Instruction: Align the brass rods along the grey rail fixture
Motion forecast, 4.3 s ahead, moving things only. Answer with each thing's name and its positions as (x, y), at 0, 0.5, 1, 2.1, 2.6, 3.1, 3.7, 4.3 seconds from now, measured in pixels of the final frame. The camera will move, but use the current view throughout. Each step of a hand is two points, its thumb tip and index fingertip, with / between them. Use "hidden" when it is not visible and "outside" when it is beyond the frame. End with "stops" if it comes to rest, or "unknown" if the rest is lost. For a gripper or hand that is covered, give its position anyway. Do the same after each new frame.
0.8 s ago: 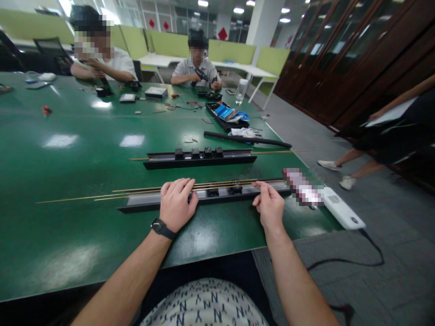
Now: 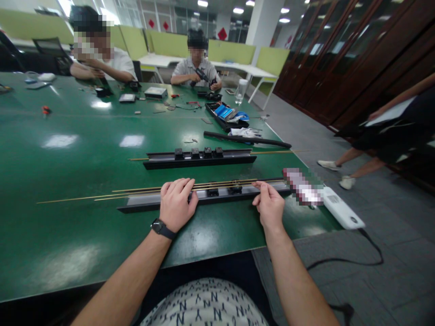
thin brass rod: (200, 188) (200, 188) (201, 188) (196, 189) (195, 189) (190, 190) stops
right hand: (263, 183)/(255, 183) (264, 183)/(256, 183) (265, 182)/(258, 182) (256, 184)/(249, 184) (258, 184)/(252, 183) (254, 185)/(247, 183) stops

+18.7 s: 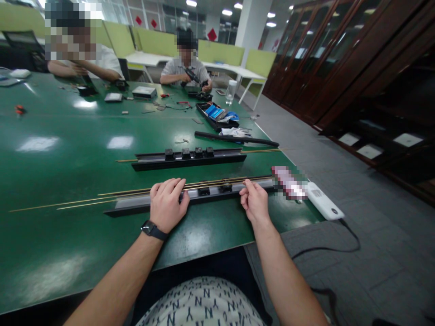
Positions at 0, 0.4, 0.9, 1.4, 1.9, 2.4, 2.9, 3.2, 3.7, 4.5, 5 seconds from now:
thin brass rod: (188, 188) (189, 188) (189, 188) (190, 189) (191, 188) (193, 188) (193, 188) (196, 187) stops

